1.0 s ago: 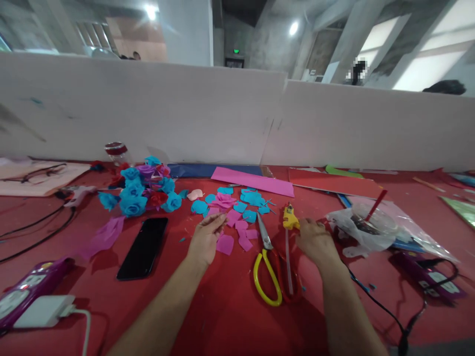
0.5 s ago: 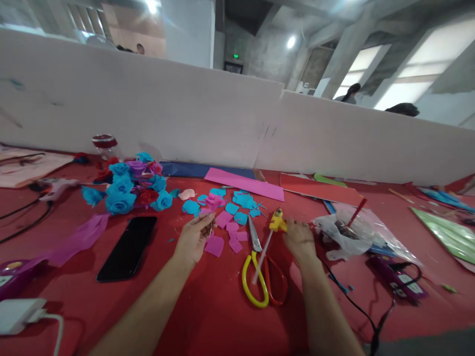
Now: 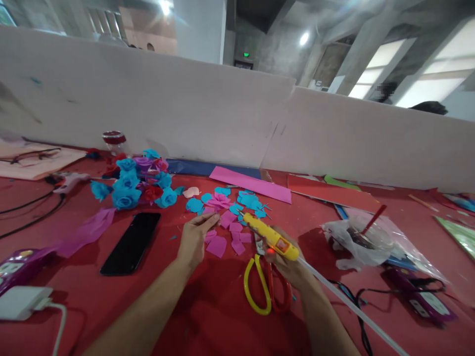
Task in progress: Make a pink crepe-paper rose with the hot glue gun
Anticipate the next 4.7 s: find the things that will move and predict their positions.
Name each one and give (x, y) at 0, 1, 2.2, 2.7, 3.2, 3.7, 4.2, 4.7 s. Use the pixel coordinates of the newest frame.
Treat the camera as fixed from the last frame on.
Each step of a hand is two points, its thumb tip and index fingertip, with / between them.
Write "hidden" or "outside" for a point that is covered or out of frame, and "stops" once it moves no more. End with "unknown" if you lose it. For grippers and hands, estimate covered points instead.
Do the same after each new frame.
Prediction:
yellow hot glue gun: (273, 238) (263, 239) (263, 238) (262, 238) (275, 222) (282, 229) (290, 237) (290, 237)
pink crepe-paper rose: (219, 203) (227, 207) (227, 207) (228, 208) (220, 202) (222, 203) (234, 212) (233, 215)
left hand: (220, 217)/(217, 215) (227, 223)/(224, 218) (227, 223)/(223, 219) (229, 224)/(224, 220) (221, 218)/(217, 215) (222, 220)/(219, 217) (230, 228)/(229, 225) (233, 230)/(232, 226)
right hand: (264, 248)/(264, 245) (256, 249)/(264, 248) (255, 247)/(266, 249) (254, 249)/(265, 248) (270, 233)/(275, 232) (279, 234)/(276, 216) (242, 220)/(245, 203) (242, 225)/(239, 217)

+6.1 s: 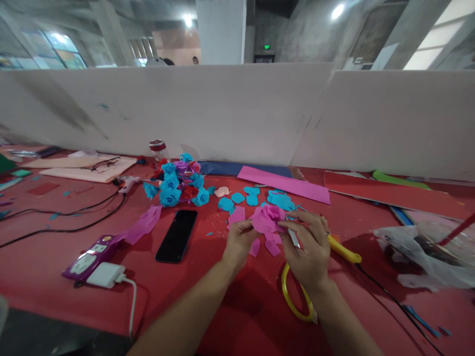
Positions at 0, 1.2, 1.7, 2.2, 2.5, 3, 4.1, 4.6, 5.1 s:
yellow hot glue gun: (338, 247) (338, 247) (338, 247) (338, 247) (338, 247) (338, 247) (362, 253) (354, 258) (354, 258)
pink crepe-paper rose: (269, 218) hidden (254, 221) (255, 219) (256, 218) (247, 221) (243, 226) (247, 219) (244, 221)
right hand: (283, 225)/(278, 224) (272, 257)/(269, 269) (302, 321)/(295, 330) (381, 331)/(369, 336) (385, 330)/(372, 332) (352, 268)/(348, 257) (377, 270)/(369, 259) (422, 316)/(404, 294) outside

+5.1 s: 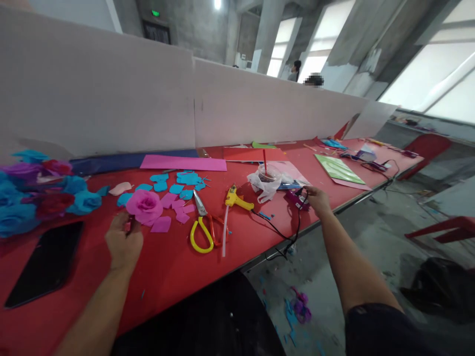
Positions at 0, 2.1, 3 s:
pink crepe-paper rose: (145, 207) (156, 206) (152, 206)
right hand: (302, 191)/(302, 188) (311, 179)/(306, 182) (245, 211)/(244, 207)

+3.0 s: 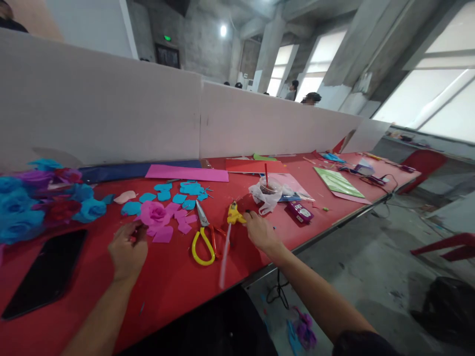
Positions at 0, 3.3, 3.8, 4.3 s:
yellow hot glue gun: (235, 215) hidden hidden (289, 186)
pink crepe-paper rose: (155, 215) (114, 231) stops

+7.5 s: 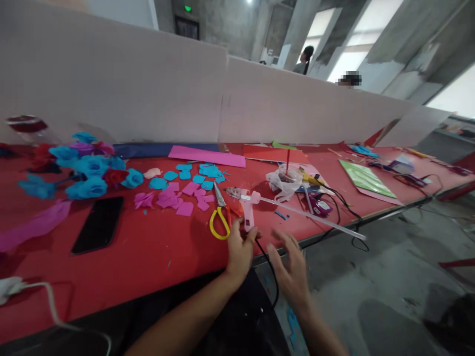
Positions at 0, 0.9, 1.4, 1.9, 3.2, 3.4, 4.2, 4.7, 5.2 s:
pink crepe-paper rose: (144, 201) (144, 201) (144, 201) (144, 201) (147, 202) (149, 199) (198, 176) (209, 169) (195, 181)
pink hot glue gun: (246, 203) (230, 189) (251, 193) hidden (259, 195) stops
left hand: (255, 227)/(247, 219) (169, 215)/(172, 213) (178, 218)/(181, 216) (180, 218)/(182, 216) (155, 207)/(150, 212) (154, 204)/(152, 207) (188, 181)/(189, 180) (187, 183)/(188, 186) (194, 190)/(191, 193)
right hand: (273, 241)/(274, 226) (232, 196)/(224, 194) (247, 208)/(246, 201) unknown

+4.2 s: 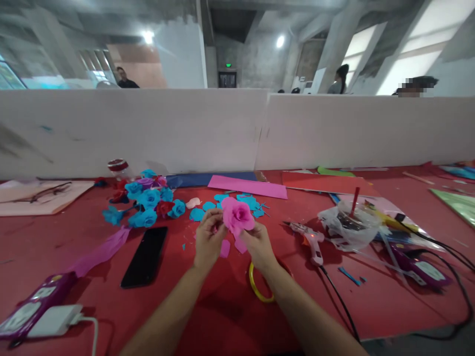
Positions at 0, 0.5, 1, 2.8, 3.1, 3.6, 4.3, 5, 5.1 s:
pink crepe-paper rose: (237, 215) (248, 205) (234, 218) (204, 217) (202, 214) (199, 215) (200, 195) (195, 191) (195, 191)
left hand: (228, 222)/(230, 221) (227, 224)/(227, 228) (234, 233)/(231, 236) (212, 224)/(206, 226) (206, 221)/(203, 218) (204, 223)/(202, 223) (204, 204)/(203, 203) (188, 185)/(192, 185) (187, 182)/(192, 181)
right hand: (233, 227)/(231, 224) (243, 219)/(242, 221) (237, 231)/(235, 235) (229, 239)/(223, 241) (230, 238)/(224, 234) (240, 227)/(235, 231) (243, 226)/(238, 226) stops

